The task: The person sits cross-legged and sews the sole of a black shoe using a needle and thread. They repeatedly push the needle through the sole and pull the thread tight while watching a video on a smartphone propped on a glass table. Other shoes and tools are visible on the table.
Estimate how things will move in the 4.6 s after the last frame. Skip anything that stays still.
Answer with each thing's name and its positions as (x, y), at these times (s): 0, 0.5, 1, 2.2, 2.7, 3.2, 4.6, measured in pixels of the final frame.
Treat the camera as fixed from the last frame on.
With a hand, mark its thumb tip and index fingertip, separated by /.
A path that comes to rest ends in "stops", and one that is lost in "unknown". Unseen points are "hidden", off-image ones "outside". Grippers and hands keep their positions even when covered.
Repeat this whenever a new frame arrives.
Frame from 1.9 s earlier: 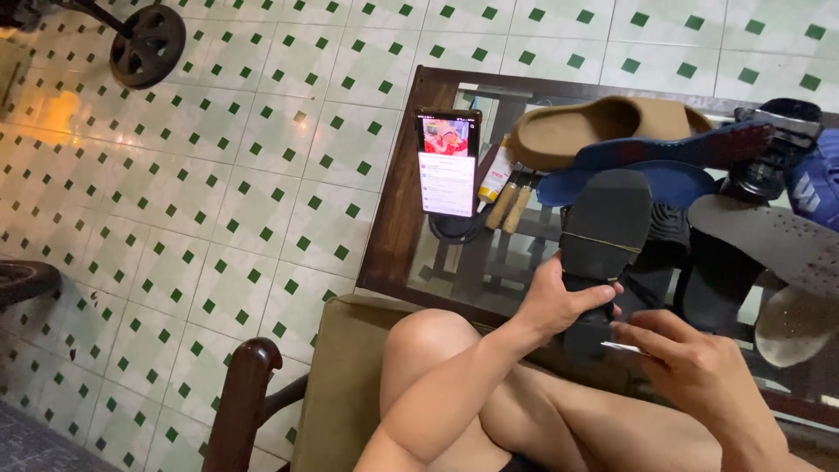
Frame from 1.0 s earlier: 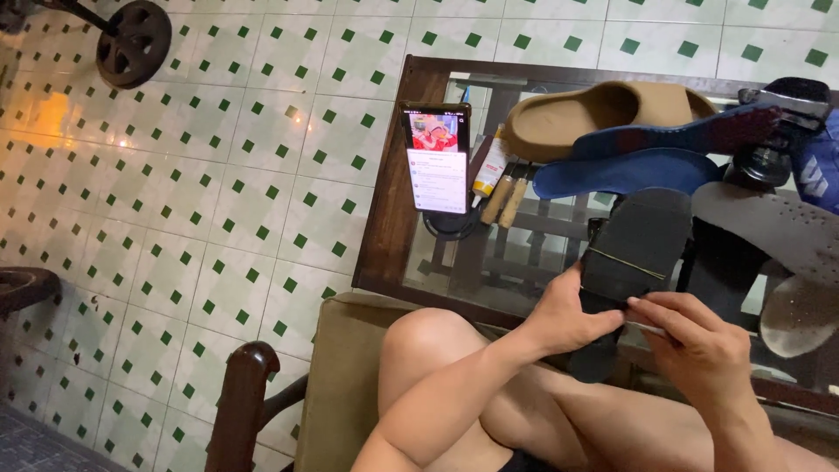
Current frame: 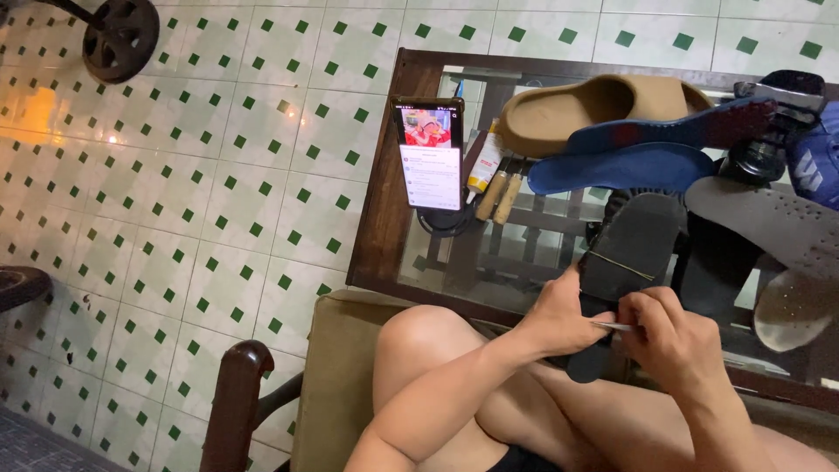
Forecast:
black shoe sole with rubber band: (621, 275) (624, 279) (624, 276) (624, 285) (628, 283) (609, 263) (606, 263)
metal tweezers: (621, 326) (631, 328) (633, 329) (650, 330) (644, 336) (641, 296) (629, 293)
black thread: hidden hidden (619, 303) (606, 315) (624, 317) hidden hidden
left hand: (611, 314)/(605, 275) (616, 312)/(602, 284) (616, 305)/(602, 275) (618, 312)/(608, 279) (618, 310)/(609, 295) (598, 286)/(572, 272) (470, 228)/(480, 222)
right hand: (639, 314)/(629, 305) (639, 322)/(641, 309) (636, 325)/(642, 307) (643, 337)/(640, 313) (638, 325)/(638, 321) (628, 287)/(626, 280) (616, 290)/(618, 282)

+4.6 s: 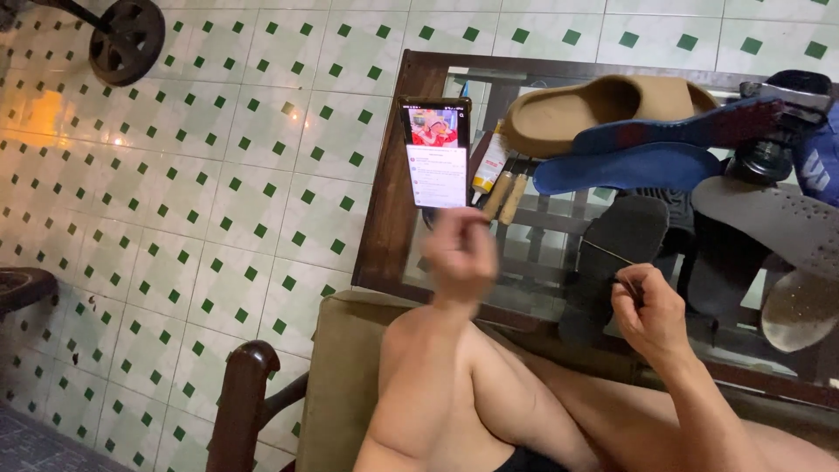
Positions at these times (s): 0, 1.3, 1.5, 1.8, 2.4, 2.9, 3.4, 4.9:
black shoe sole with rubber band: (611, 262) (625, 275) stops
metal tweezers: (634, 292) (642, 308) (644, 309) (660, 302) (649, 305) (652, 299) (651, 305) (682, 299)
black thread: hidden hidden hidden (623, 321) (620, 322) (618, 320) (620, 320) (640, 284)
left hand: (476, 226)/(486, 220) (619, 315)/(610, 293) (617, 322)/(611, 300) (616, 313)/(602, 275) (627, 306)/(632, 296) (626, 301)/(625, 295) (629, 301)/(631, 297) (632, 295)/(626, 292)
right hand: (622, 289)/(624, 281) (639, 315)/(636, 307) (647, 323)/(646, 309) (656, 311)/(662, 302) (632, 305)/(638, 306) (633, 310)/(634, 296) (658, 302)/(655, 298) (646, 311)/(654, 284)

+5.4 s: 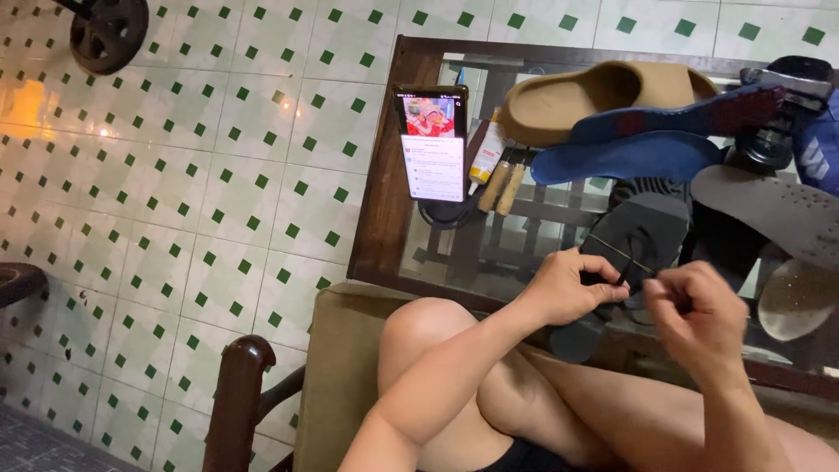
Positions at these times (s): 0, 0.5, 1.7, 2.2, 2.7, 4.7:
metal tweezers: (682, 299) (726, 272) (650, 295) (661, 282) (673, 281) hidden
black thread: (634, 269) (626, 270) (621, 279) (630, 290) (641, 278) (717, 314)
left hand: (627, 291)/(619, 288) (618, 283)/(615, 279) (618, 286)/(613, 281) (607, 297)/(625, 284) (613, 293)/(625, 275) (602, 280)/(619, 273)
right hand: (655, 281)/(657, 294) (687, 281)/(719, 308) (627, 287)/(628, 283) (639, 299)/(647, 318) (641, 290)/(637, 295) (786, 275)/(787, 251)

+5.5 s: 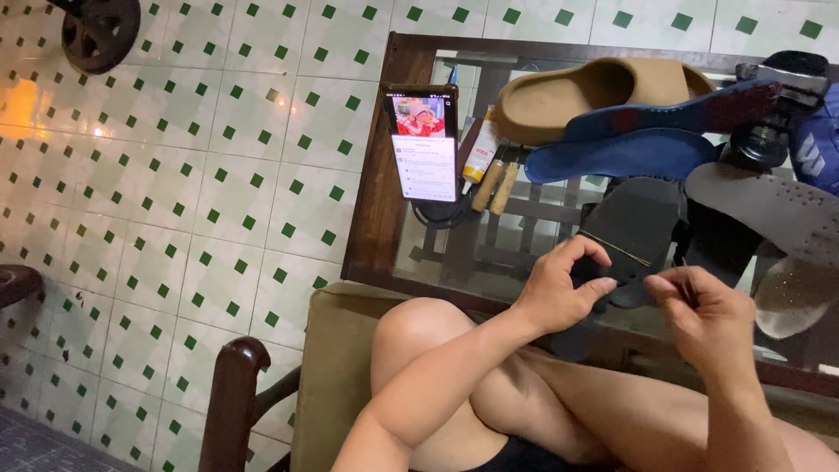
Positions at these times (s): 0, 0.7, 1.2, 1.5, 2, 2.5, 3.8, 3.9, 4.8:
black shoe sole with rubber band: (616, 258) (671, 260) (693, 257) (696, 259) (692, 257) stops
metal tweezers: (687, 288) (729, 271) (755, 271) (761, 273) (756, 272) (755, 272) (749, 269) stops
left hand: (609, 283)/(605, 265) (461, 222)/(470, 228) (415, 178)/(401, 150) (413, 167)/(403, 153) (409, 165)/(402, 155) (415, 180)/(402, 157) (407, 177)/(399, 161) stops
right hand: (653, 282)/(655, 286) (683, 274)/(705, 298) (706, 273)/(730, 298) (707, 276)/(734, 302) (703, 275)/(722, 295) (700, 272)/(727, 302) (698, 271)/(722, 295) stops

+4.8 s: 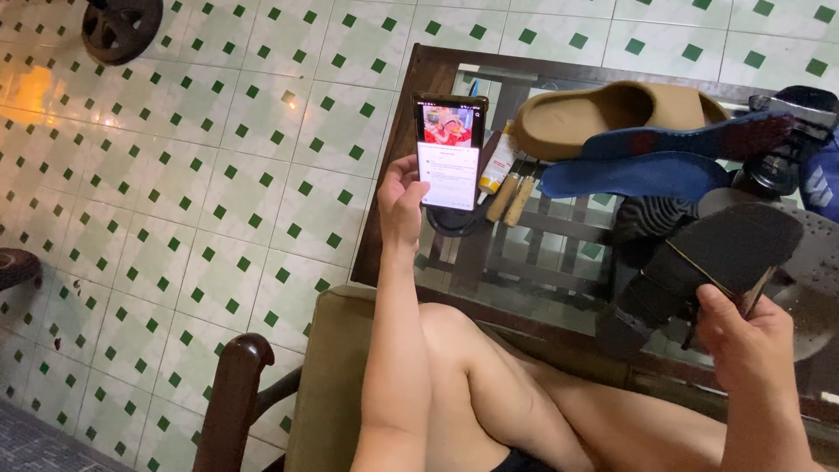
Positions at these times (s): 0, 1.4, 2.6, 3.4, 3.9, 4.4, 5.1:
black shoe sole with rubber band: (700, 274) (700, 275) (640, 278) (641, 278) (634, 273) stops
metal tweezers: (758, 291) (759, 292) (709, 299) (688, 299) (698, 308) (685, 322) (683, 322)
black thread: (690, 333) (690, 333) (655, 313) (647, 311) (644, 304) stops
left hand: (426, 180)/(420, 164) (421, 169)/(423, 165) (633, 300)/(622, 281) (633, 298)/(613, 278) (628, 293)/(608, 276) (627, 290)/(618, 277) (624, 287)/(617, 278)
right hand: (708, 290)/(731, 317) (709, 291)/(731, 324) (669, 306)/(672, 312) (658, 304)/(646, 314) (653, 308)/(655, 308) (651, 311)/(649, 307) (650, 312)/(647, 307)

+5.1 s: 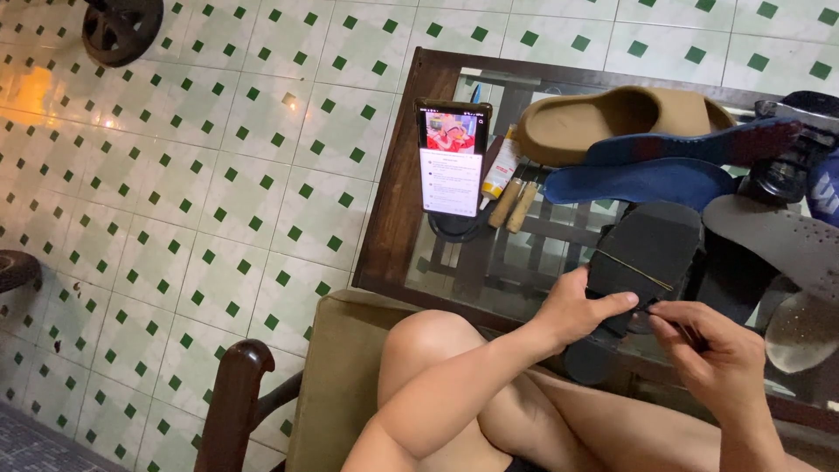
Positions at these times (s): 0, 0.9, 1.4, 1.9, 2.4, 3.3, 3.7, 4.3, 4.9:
metal tweezers: (691, 333) (692, 334) (686, 334) (691, 327) (692, 331) (686, 297) (699, 293) (706, 311) (656, 333)
right hand: (657, 322)/(653, 316) (657, 322)/(652, 312) (651, 321)/(650, 314) (662, 313)/(659, 303) (656, 316)/(650, 308) (652, 308)/(646, 309) (665, 299)/(663, 304) (673, 305)/(668, 306) (664, 327)/(658, 317)

